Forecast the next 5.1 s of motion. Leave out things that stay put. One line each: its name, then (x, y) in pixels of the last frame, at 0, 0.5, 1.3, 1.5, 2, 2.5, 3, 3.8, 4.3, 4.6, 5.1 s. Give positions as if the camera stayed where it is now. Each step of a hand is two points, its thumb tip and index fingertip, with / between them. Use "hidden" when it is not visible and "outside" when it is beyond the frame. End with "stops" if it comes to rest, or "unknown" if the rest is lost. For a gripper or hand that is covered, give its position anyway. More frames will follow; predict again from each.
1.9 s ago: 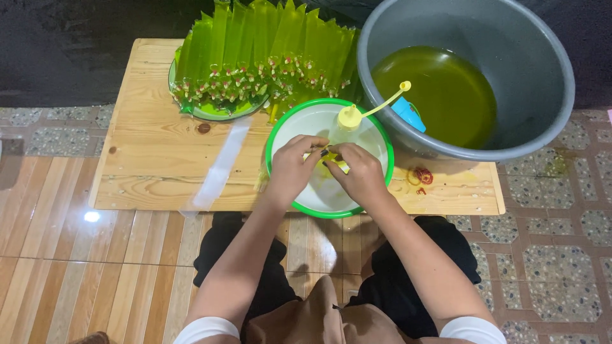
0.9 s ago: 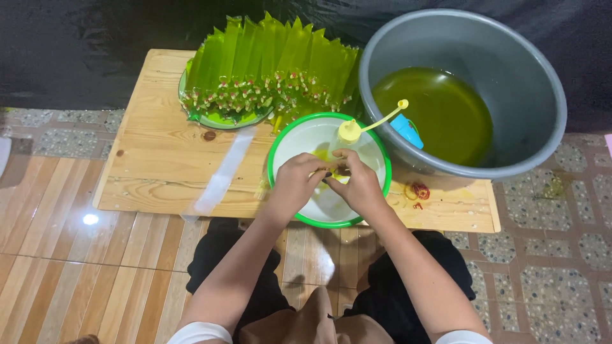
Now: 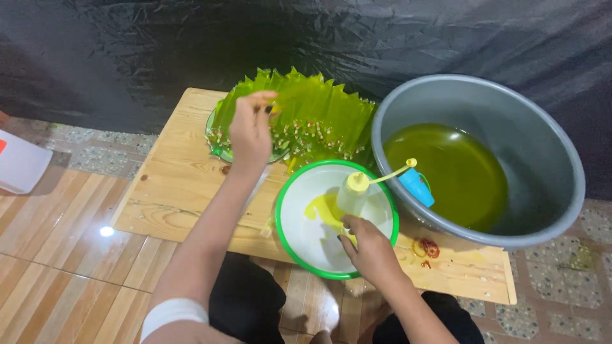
tied plastic tube of green liquid: (295, 94) (293, 90) (257, 98) (251, 99) hidden hidden hidden hidden hidden hidden hidden
clear narrow plastic bag: hidden hidden hidden hidden hidden (226, 212) (259, 175) (316, 208) (334, 199) (343, 211) (343, 214)
left hand: (265, 107)/(266, 105) (296, 112)/(296, 108) (254, 140)/(252, 118) (237, 155)/(236, 142) (248, 175)/(246, 172) (260, 172)/(252, 169) (252, 160)/(256, 156) (305, 195)/(309, 184) (305, 211)/(316, 188) (340, 205)/(338, 197) (345, 216)/(343, 203)
right hand: (344, 240)/(346, 219) (347, 242)/(347, 230) (346, 248)/(345, 235) (348, 246)/(343, 235) (348, 250)/(344, 239) (346, 251)/(340, 241) (344, 253)/(340, 240) (326, 196)/(324, 191) (365, 189)/(363, 186) (354, 199)/(352, 191) (344, 200)/(351, 201)

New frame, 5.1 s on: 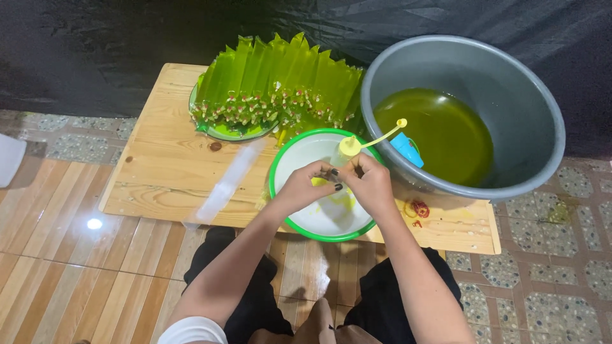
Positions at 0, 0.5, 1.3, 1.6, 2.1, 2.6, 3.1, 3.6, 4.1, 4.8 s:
squeeze bottle with yellow cap: (346, 156) (346, 156) (348, 166) (340, 165) (381, 145) (407, 143) (414, 135) (392, 109) (357, 119) (357, 126)
clear narrow plastic bag: (338, 187) (336, 190) (320, 188) (315, 185) (317, 178) (328, 182) (330, 184) (343, 185) (339, 187) (338, 189)
left hand: (340, 188)/(337, 176) (340, 190)/(336, 183) (319, 175)/(319, 173) (311, 174)/(310, 172) (314, 169)/(311, 167) (330, 173)/(325, 171) (334, 177)/(331, 169) (344, 176)/(345, 158) (347, 170)/(344, 156) (346, 171)/(342, 162)
right hand: (338, 174)/(344, 174) (333, 177)/(344, 177) (364, 162)/(342, 165) (360, 161)/(346, 159) (411, 146)/(392, 142) (428, 142)/(419, 143) (423, 136)/(434, 132) (375, 133)/(407, 107) (345, 140)/(375, 113) (342, 144)/(372, 119)

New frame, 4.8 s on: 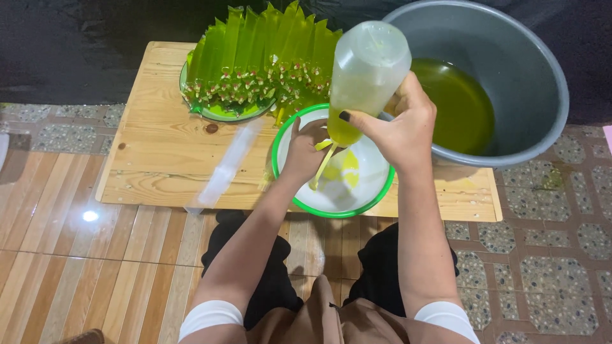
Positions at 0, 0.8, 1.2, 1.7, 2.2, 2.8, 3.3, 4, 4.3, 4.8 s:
squeeze bottle with yellow cap: (366, 83) (362, 85) (366, 86) (374, 80) (377, 78) (374, 82) (374, 85) (381, 84) (381, 83) (385, 80)
left hand: (344, 144)/(339, 135) (336, 144)/(336, 139) (333, 144)/(336, 142) (335, 143)/(333, 140) (339, 145)/(335, 142) (335, 143)/(336, 141) stops
right hand: (343, 112)/(374, 82) (338, 119)/(369, 86) (342, 118)/(374, 86) (349, 111)/(384, 81) (350, 107)/(386, 73) (348, 113)/(384, 79) (351, 114)/(388, 86) (352, 111)/(394, 83) (356, 107)/(396, 84) (358, 103)/(399, 84)

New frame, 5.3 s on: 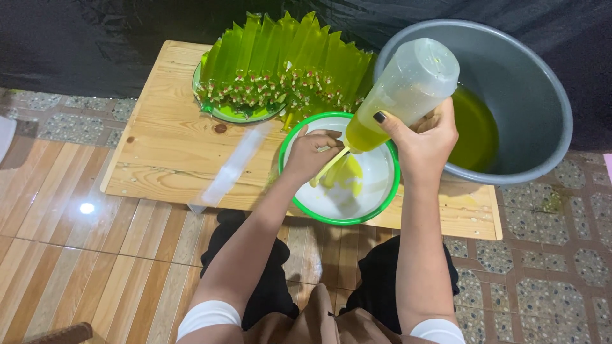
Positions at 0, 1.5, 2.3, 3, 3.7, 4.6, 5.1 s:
squeeze bottle with yellow cap: (404, 94) (385, 118) (353, 148) (355, 137) stops
clear narrow plastic bag: (336, 171) (314, 168) (314, 168) (323, 164) (335, 164) (340, 164) (344, 169)
left hand: (341, 148)/(340, 150) (327, 150)/(327, 145) (323, 146)/(322, 143) (329, 143)/(331, 140) (334, 150)/(339, 144) (348, 162)/(347, 155) (340, 152)/(344, 155)
right hand: (377, 112)/(416, 96) (413, 112)/(389, 121) (364, 155)/(341, 157) (335, 155)/(339, 141) (355, 151)/(351, 141) (344, 153)/(349, 150) (361, 159)/(357, 154)

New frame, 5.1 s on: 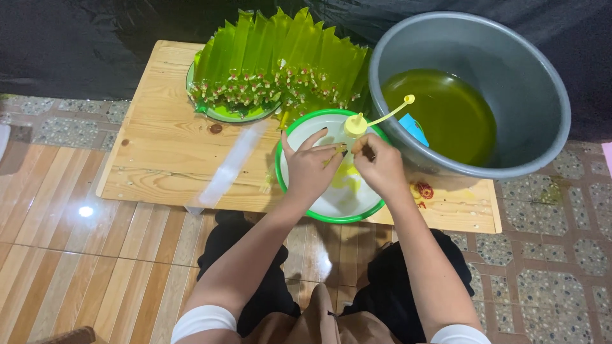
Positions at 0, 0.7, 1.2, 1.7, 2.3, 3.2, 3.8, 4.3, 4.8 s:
clear narrow plastic bag: (341, 167) (336, 174) (346, 180) (344, 175) (339, 175) (341, 171) (331, 169) stops
left hand: (337, 151)/(341, 154) (329, 149)/(330, 158) (335, 143)/(339, 149) (333, 139)/(338, 144) (331, 140)/(331, 149) (338, 147)/(343, 155) (332, 151)/(338, 153) stops
right hand: (359, 157)/(354, 152) (331, 172)/(333, 161) (347, 157)/(334, 156) (343, 154)/(332, 152) (324, 169)/(333, 155) (345, 161)/(337, 156) (446, 198)/(442, 198) (437, 202)/(437, 197) (419, 205)/(422, 204)

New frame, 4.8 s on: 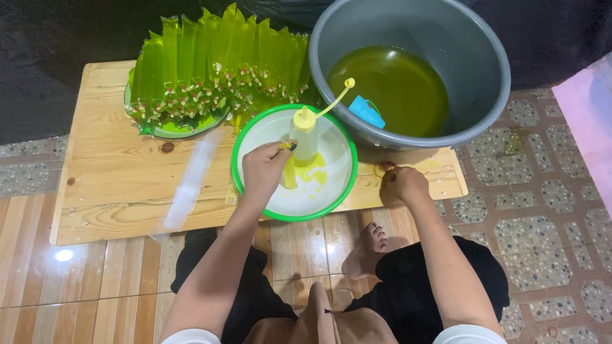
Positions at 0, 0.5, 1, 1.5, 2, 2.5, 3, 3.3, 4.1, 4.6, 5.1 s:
clear narrow plastic bag: (289, 169) (294, 170) (293, 174) (294, 174) (295, 171) (291, 174) (291, 176) (293, 178) (293, 184) (295, 181) (295, 176)
small rubber band: (388, 171) (319, 166) (305, 154) (307, 153) (305, 149) (298, 151) (296, 149) (301, 152) (297, 159) (294, 164) (306, 156)
left hand: (287, 149)/(293, 150) (296, 156)/(300, 149) (294, 155)/(298, 160) (293, 156)/(298, 153) (290, 155)/(295, 151) (283, 152)/(285, 174) (291, 152)/(297, 151) (294, 155)/(299, 144) (295, 169)/(301, 168) (287, 174)/(285, 174) (291, 174)/(299, 159)
right hand: (389, 184)/(393, 181) (328, 167)/(326, 160) (315, 157)/(310, 153) (316, 152)/(315, 148) (315, 150)/(304, 143) (305, 147)/(305, 151) (293, 158)/(294, 154) (302, 162)/(305, 160) (307, 173)/(308, 169) (305, 167)/(302, 161) (308, 153)/(307, 147)

